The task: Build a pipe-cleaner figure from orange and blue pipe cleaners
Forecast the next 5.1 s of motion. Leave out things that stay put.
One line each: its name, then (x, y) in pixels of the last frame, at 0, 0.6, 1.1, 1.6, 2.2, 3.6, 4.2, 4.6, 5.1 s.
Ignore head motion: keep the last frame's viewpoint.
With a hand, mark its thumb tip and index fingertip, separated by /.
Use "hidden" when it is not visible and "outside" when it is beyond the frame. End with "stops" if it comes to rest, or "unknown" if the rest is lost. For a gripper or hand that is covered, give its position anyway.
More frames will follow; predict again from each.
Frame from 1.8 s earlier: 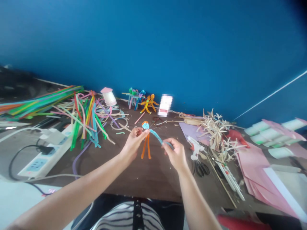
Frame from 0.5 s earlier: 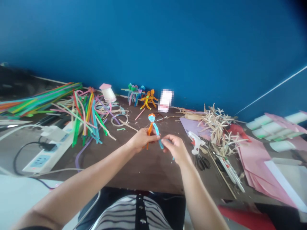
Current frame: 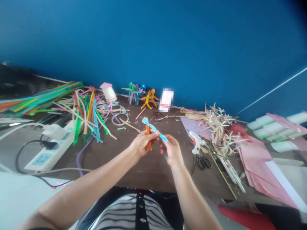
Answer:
left hand: (160, 133)/(155, 133) (158, 135)/(155, 136) (159, 136)/(155, 136) (158, 135)/(155, 137) (158, 137)/(155, 138) (157, 139)/(157, 139) (157, 135)/(156, 137) (154, 132)/(151, 134) (158, 139)/(155, 140)
right hand: (161, 137)/(162, 141) (153, 143)/(153, 147) (166, 137)/(165, 140) (157, 139)/(155, 148) (165, 138)/(163, 143) (165, 137)/(164, 144) (155, 141)/(155, 149) (163, 143)/(160, 145) (157, 142)/(157, 143)

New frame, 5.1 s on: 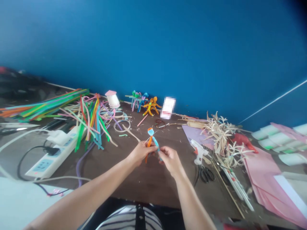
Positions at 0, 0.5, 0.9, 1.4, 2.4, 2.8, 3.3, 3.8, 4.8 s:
orange and blue pipe-cleaner figure: (153, 140) (161, 140) (162, 140) (167, 140) (169, 142) (169, 142) (170, 140) (167, 137) (166, 137)
left hand: (159, 148)/(156, 149) (157, 150)/(161, 147) (160, 149)/(162, 147) (162, 148)/(162, 145) (156, 146)/(160, 143) (158, 144)/(160, 143) (160, 142)/(160, 144) (161, 145)/(162, 148) (162, 149)/(162, 150)
right hand: (158, 151)/(158, 152) (162, 147)/(160, 148) (162, 148)/(160, 149) (163, 147)/(163, 151) (159, 146)/(160, 150) (160, 148)/(159, 149) (163, 148)/(162, 148) stops

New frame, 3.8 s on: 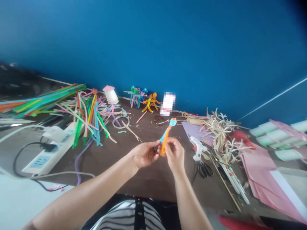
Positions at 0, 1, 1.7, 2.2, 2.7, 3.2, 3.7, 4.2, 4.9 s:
orange and blue pipe-cleaner figure: (166, 134) (166, 134) (169, 135) (172, 136) (169, 135) (168, 136) (164, 138) (167, 136) (170, 138)
left hand: (160, 142)/(162, 144) (161, 145)/(162, 146) (162, 147)/(163, 151) (164, 150)/(163, 147) (164, 146)/(163, 151) (161, 150)/(164, 154) (163, 148)/(161, 152) (163, 148)/(162, 153) (163, 148)/(163, 154)

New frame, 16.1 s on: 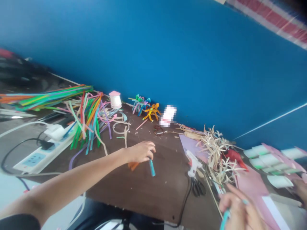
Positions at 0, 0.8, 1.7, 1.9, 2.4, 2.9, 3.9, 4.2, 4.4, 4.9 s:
orange and blue pipe-cleaner figure: (145, 161) (148, 166) (155, 166) (155, 166) (154, 162) (153, 160) (156, 160) (156, 164) (156, 164) (151, 160)
long light-blue pipe cleaner: (225, 217) (171, 211) (168, 204) (159, 204) (156, 202) (156, 200) (157, 201) (157, 201) (157, 203) (159, 203)
left hand: (151, 159)/(153, 162) (154, 158)/(154, 160) (154, 164)/(155, 163) (154, 164)/(155, 163) (149, 158)/(154, 155) (151, 159)/(152, 160) (147, 153)/(145, 145) (152, 165)/(158, 156) (156, 163)/(160, 159) (157, 156)/(159, 158)
right hand: (224, 192)/(219, 180) (163, 164)/(159, 164) (160, 165)/(158, 165) (157, 165)/(156, 164) (163, 160)/(163, 167) (163, 161)/(162, 165) (162, 162)/(162, 168) (160, 162)/(158, 166) (159, 163)/(157, 171) (160, 162)/(156, 164)

